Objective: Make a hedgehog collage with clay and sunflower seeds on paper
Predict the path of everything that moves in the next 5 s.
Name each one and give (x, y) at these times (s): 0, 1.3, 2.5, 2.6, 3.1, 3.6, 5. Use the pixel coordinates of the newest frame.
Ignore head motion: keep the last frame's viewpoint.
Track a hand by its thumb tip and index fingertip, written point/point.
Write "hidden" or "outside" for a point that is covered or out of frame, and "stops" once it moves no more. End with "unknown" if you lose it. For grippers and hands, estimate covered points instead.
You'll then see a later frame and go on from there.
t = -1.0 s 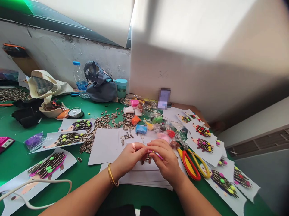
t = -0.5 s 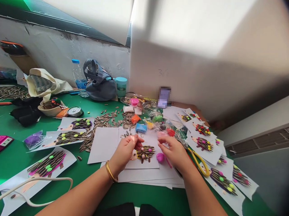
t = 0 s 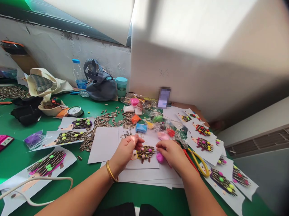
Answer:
light pink clay in plastic bag: (163, 137) (163, 137) (154, 140) (154, 141) (151, 145) (151, 148) (153, 150)
left hand: (138, 134)/(143, 142) (134, 134)/(138, 135) (146, 144)/(146, 140) (146, 145)/(149, 142) (143, 142)/(146, 139) (147, 148)/(146, 144) (146, 148)/(144, 148)
right hand: (159, 148)/(156, 149) (157, 149)/(155, 151) (160, 143)/(159, 139) (158, 145)/(157, 141) (151, 151)/(151, 143) (151, 153)/(151, 149) (152, 153)/(152, 149)

